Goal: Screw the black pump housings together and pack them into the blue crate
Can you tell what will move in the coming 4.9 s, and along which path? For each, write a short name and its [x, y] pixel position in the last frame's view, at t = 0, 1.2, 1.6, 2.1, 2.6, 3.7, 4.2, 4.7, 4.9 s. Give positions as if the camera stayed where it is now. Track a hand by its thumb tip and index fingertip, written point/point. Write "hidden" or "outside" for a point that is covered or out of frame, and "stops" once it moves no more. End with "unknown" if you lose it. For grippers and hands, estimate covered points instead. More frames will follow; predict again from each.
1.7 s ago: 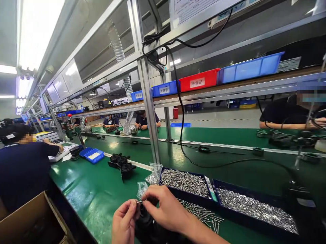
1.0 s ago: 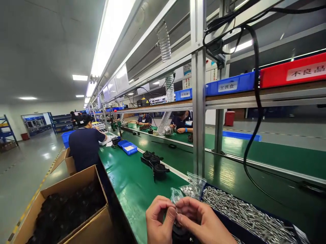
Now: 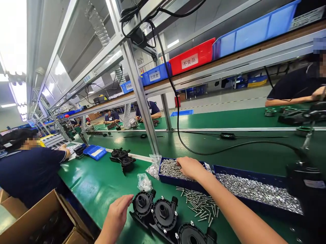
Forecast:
silver screw: hidden hidden hidden [147, 182] [140, 193] hidden hidden hidden hidden
left hand: [130, 203]/[135, 197] [144, 187]/[146, 186] [147, 184]/[146, 185] [139, 189]/[139, 190] [138, 197]/[139, 194] [136, 204]/[132, 201] [135, 207]/[130, 202] [134, 204]/[131, 197] [134, 205]/[131, 197]
right hand: [185, 169]/[180, 167] [184, 173]/[182, 171] [180, 170]/[182, 169] [151, 184]/[146, 183] [145, 194]/[136, 186] [155, 204]/[152, 203] [173, 169]/[171, 168] [176, 171]/[179, 170] [179, 170]/[179, 171]

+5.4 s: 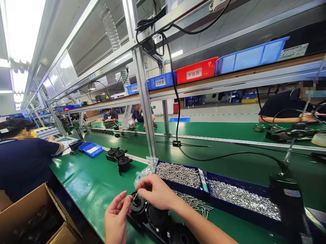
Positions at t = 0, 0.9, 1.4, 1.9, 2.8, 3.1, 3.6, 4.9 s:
silver screw: [136, 195] [133, 197] [132, 194] [130, 195] [130, 195] [129, 194] [129, 197] hidden
left hand: [130, 198]/[126, 192] [129, 199]/[124, 193] [128, 197]/[123, 192] [127, 198]/[122, 193] [126, 197]/[121, 193] [125, 196]/[121, 193] [126, 198]/[125, 197] [139, 186]/[140, 187]
right hand: [140, 194]/[135, 195] [137, 196]/[132, 195] [137, 195]/[133, 194] [138, 198]/[133, 198] [138, 197]/[132, 199] [138, 197]/[131, 199] [130, 202]/[127, 201] [131, 217]/[134, 217]

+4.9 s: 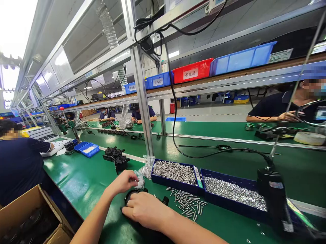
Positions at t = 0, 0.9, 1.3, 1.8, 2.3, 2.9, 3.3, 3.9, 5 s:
black pump housing: [121, 164] [121, 164] [121, 164] [121, 164] [121, 164] [121, 164] [121, 164] [121, 164] [123, 171]
silver screw: hidden hidden hidden hidden hidden [147, 164] [143, 168] [142, 171] [139, 183]
left hand: [137, 184]/[138, 185] [137, 180]/[138, 180] [136, 177]/[139, 179] [137, 180]/[138, 181] [138, 183]/[141, 183] [139, 165]/[138, 171] [141, 166]/[139, 172] [142, 169]/[138, 175] [124, 167]/[120, 171]
right hand: [129, 215]/[132, 214] [168, 173]/[171, 170] [171, 172]/[172, 169] [171, 171]/[173, 168] [171, 170]/[173, 169] [150, 169]/[147, 164] [146, 171]/[144, 166] [145, 174]/[139, 170] [144, 184]/[138, 186]

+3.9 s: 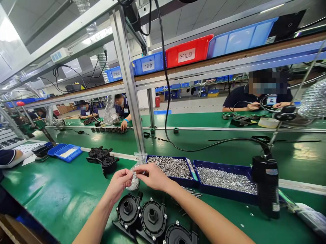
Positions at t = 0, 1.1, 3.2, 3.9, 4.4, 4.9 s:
black pump housing: [110, 165] [112, 175] [120, 181] [113, 175] stops
silver screw: [134, 173] [132, 186] [133, 166] hidden hidden hidden
left hand: [134, 171]/[130, 178] [113, 171]/[108, 175] [124, 171]/[123, 165] [110, 161]/[113, 158] [137, 182]/[140, 186] [131, 187]/[132, 190]
right hand: [138, 176]/[131, 173] [138, 187]/[131, 191] [132, 166]/[134, 163] [123, 173]/[118, 167] [160, 164]/[158, 163] [160, 166]/[162, 164]

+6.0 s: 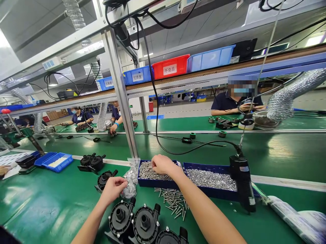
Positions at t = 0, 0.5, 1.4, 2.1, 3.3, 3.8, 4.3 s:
silver screw: hidden hidden [129, 171] [124, 177] [124, 179] [119, 171] hidden
left hand: [130, 183]/[128, 185] [127, 177]/[126, 182] [125, 176]/[125, 178] [125, 177]/[125, 180] [124, 179]/[121, 185] [94, 163]/[92, 167] [98, 163]/[96, 167]
right hand: [153, 170]/[155, 170] [151, 172]/[153, 169] [132, 172]/[128, 169] [124, 177]/[124, 176] [124, 179]/[124, 178] [117, 171]/[118, 172] [108, 172]/[109, 170]

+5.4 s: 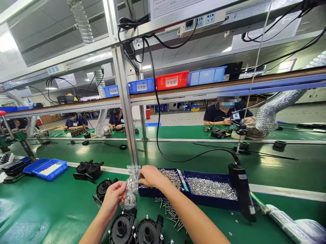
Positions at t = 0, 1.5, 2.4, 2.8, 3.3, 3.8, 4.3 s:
left hand: [128, 183]/[127, 189] [125, 179]/[124, 185] [125, 181]/[124, 187] [125, 181]/[125, 186] [123, 180]/[123, 182] [93, 170]/[93, 172] [90, 171]/[90, 174]
right hand: [140, 181]/[141, 178] [149, 175]/[148, 178] [124, 175]/[126, 177] [125, 177]/[126, 179] [123, 184]/[123, 188] [110, 191]/[108, 194] [99, 196]/[101, 199]

